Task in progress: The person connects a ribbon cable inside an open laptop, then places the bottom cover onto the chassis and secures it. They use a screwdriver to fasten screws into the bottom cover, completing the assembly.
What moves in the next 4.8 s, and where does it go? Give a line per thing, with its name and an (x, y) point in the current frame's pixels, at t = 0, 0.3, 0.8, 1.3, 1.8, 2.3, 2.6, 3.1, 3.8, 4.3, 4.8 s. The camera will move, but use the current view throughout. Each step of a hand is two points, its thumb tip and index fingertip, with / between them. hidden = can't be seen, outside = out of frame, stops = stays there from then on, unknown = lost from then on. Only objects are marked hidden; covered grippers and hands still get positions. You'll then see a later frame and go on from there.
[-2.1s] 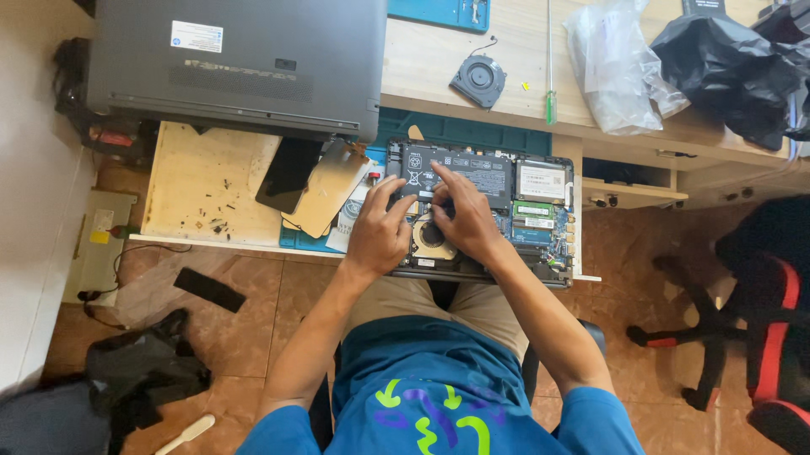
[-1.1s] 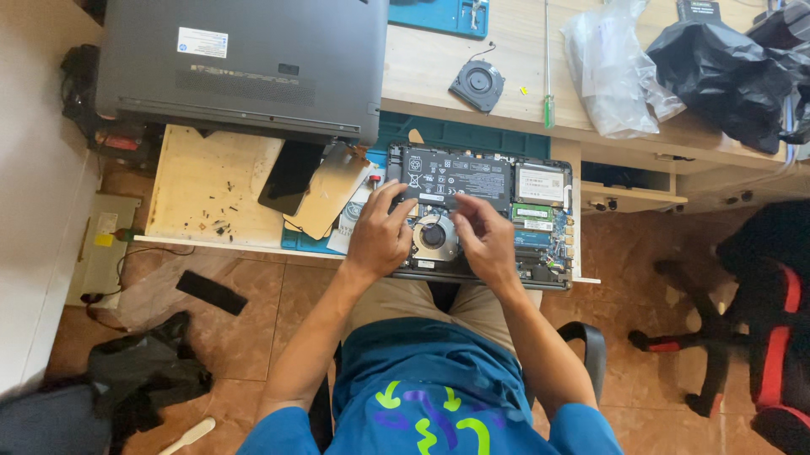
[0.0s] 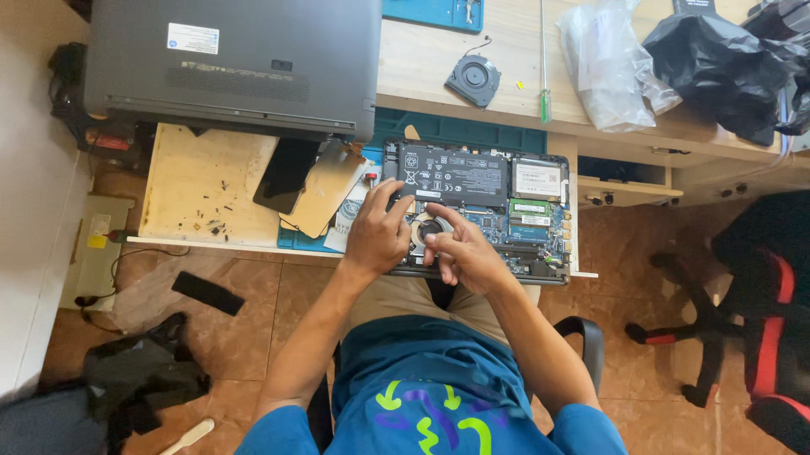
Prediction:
left hand: (399, 218)/(412, 198) (400, 219)/(412, 198) (420, 204)/(413, 182) (427, 222)/(422, 217) (426, 219)/(420, 216) (410, 216)/(417, 210) (421, 218)/(427, 215) (423, 223)/(425, 218) (424, 221)/(426, 217) (425, 211)/(421, 211) (421, 212)/(422, 209)
right hand: (428, 240)/(428, 208) (428, 238)/(428, 207) (559, 234)/(571, 205) (576, 243)/(580, 227) (439, 222)/(443, 220) (436, 215)/(440, 211) (437, 212)/(439, 210) (440, 210)/(441, 210) (450, 211)/(451, 206) (445, 208)/(446, 207) (441, 206)/(442, 200)

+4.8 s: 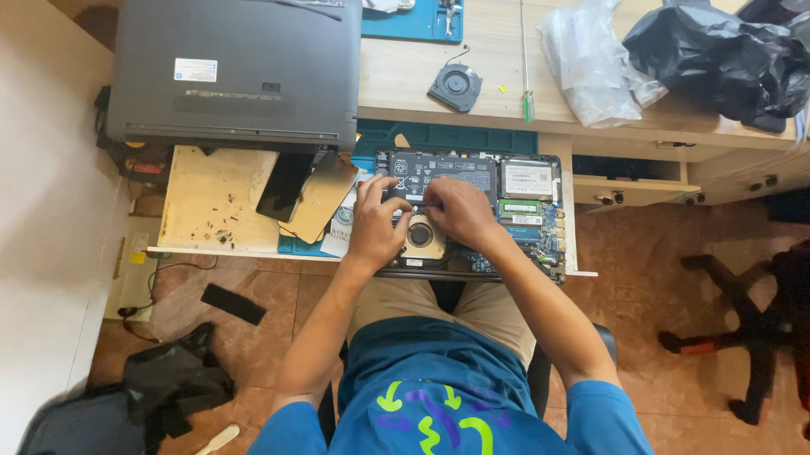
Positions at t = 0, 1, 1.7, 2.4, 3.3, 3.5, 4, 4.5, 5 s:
left hand: (408, 215)/(408, 212) (404, 224)/(408, 221) (379, 221)/(393, 215) (390, 232)/(405, 225) (384, 234)/(396, 222) (384, 235)/(394, 228) (390, 234)/(400, 224) (398, 230)/(412, 219) (412, 222)/(421, 209)
right hand: (430, 209)/(429, 203) (431, 209)/(424, 212) (433, 216)/(428, 215) (428, 218)/(420, 220) (421, 214)/(417, 217) (422, 219)/(420, 222) (419, 218)/(412, 219) (452, 210)/(441, 209) (462, 216)/(451, 215)

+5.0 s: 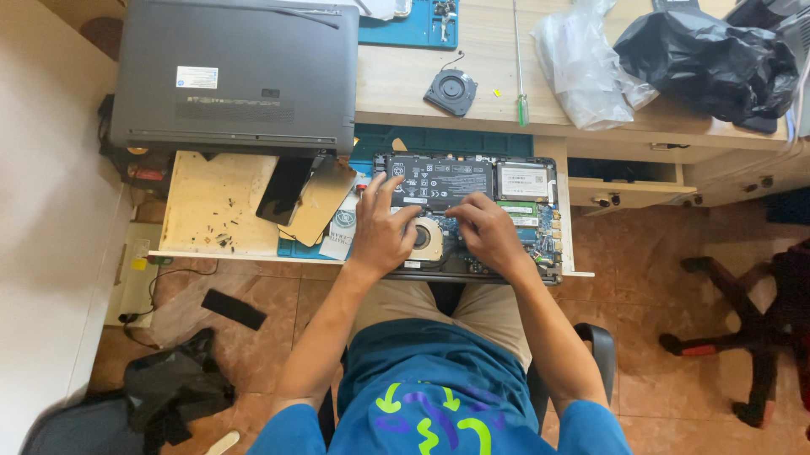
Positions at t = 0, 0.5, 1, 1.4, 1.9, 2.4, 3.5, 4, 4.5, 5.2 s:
grey laptop bottom cover: (235, 75) (235, 75) (235, 75) (235, 75) (235, 75) (235, 75) (235, 75) (238, 76) (239, 83) (341, 126)
left hand: (410, 223)/(418, 211) (415, 220)/(422, 210) (415, 219)/(422, 213) (400, 216)/(393, 181) (390, 210)/(384, 187) (376, 186)/(376, 172) (299, 210)/(289, 193) (256, 131)/(260, 136) (258, 134)/(255, 144) (368, 224)/(360, 220)
right hand: (458, 218)/(448, 217) (452, 220)/(443, 220) (462, 217)/(451, 216) (532, 200)/(526, 188) (557, 225)/(568, 206) (549, 217)/(564, 203) (573, 226)/(577, 212) (568, 227)/(574, 215) (572, 228)/(576, 216) (590, 237)/(583, 198)

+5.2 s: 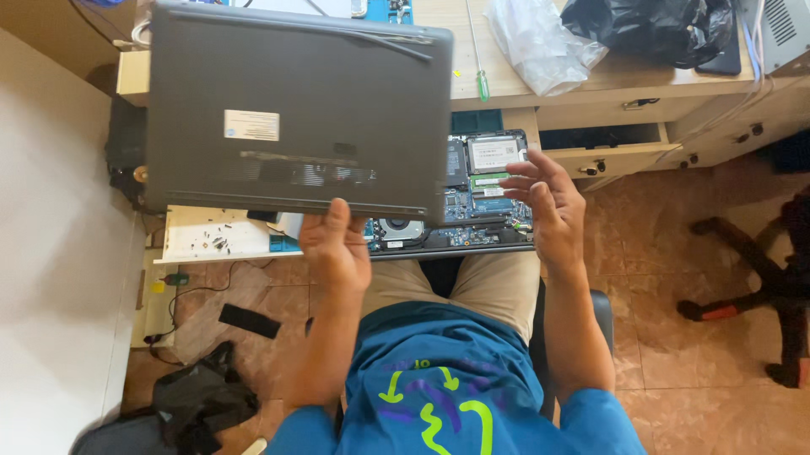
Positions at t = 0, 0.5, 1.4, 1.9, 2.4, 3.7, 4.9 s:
grey laptop bottom cover: (299, 112) (423, 139) (551, 97) (478, 160) (450, 195) (578, 130) (564, 151)
left hand: (334, 199)/(326, 195) (451, 240)/(446, 230) (308, 219)/(321, 206) (314, 194)/(336, 178) (350, 208)/(343, 191) (385, 185)/(382, 153) (353, 239)/(342, 209)
right hand: (541, 184)/(533, 150) (544, 175)/(556, 140) (669, 156)/(670, 124) (596, 173)/(600, 145) (545, 195)/(554, 170) (684, 185)/(686, 153) (674, 202)/(693, 176)

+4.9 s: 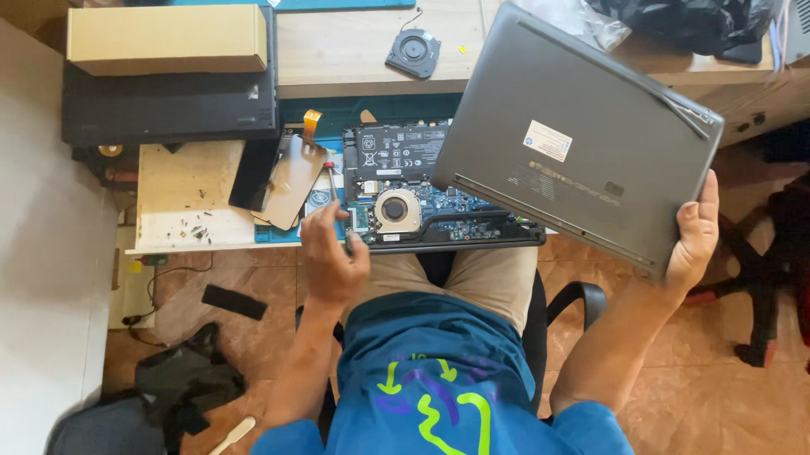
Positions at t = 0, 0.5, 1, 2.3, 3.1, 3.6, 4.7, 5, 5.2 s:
grey laptop bottom cover: (578, 142) (460, 182) (452, 183) (446, 183) (448, 182) (451, 182) (452, 205) (455, 195) (460, 157)
laptop chassis: (440, 190) hidden hidden (448, 186) (448, 186) (452, 185) (453, 206) (456, 195) (462, 158)
left hand: (349, 234)/(338, 203) (353, 196)/(348, 180) (357, 199)/(348, 182) (363, 196)/(356, 178) (355, 244)/(354, 254) (347, 242)/(352, 246) (342, 183)/(354, 213) (337, 180)/(344, 210) (340, 148)/(356, 161)
right hand: (692, 204)/(712, 175) (562, 182)/(576, 153) (547, 182)/(559, 154) (536, 174)/(545, 155) (535, 179)/(536, 169) (531, 179)/(532, 173) (556, 203)/(552, 185) (553, 193)/(551, 174) (561, 164)/(568, 143)

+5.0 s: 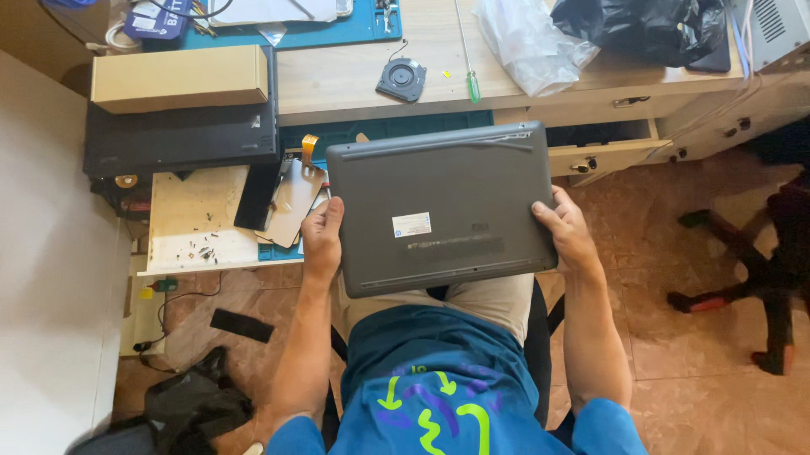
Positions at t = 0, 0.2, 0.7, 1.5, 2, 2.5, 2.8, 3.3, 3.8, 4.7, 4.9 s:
grey laptop bottom cover: (443, 209) (444, 173) (450, 167) (452, 182) (454, 189) (454, 195) (448, 197) (453, 194) (460, 187) (457, 193) (457, 194)
laptop chassis: (443, 209) (444, 173) (450, 163) (452, 177) (454, 184) (454, 190) (448, 192) (453, 189) (460, 182) (458, 189) (457, 189)
left hand: (332, 200)/(339, 227) (332, 170)/(347, 181) (327, 177)/(344, 169) (341, 192)/(340, 172) (350, 183)/(349, 171) (355, 188)/(349, 175) (379, 188)/(373, 166) (382, 184)/(381, 172) (398, 184)/(405, 169) (372, 198)/(340, 174) (372, 197)/(344, 181)
right hand: (536, 203)/(533, 185) (540, 175)/(546, 156) (536, 173)/(553, 156) (549, 165)/(559, 149) (593, 168)/(614, 108) (434, 175)/(436, 169) (431, 174)/(438, 171) (478, 173)/(478, 162) (561, 168)/(581, 144) (607, 167)/(591, 139) (545, 184)/(556, 139)

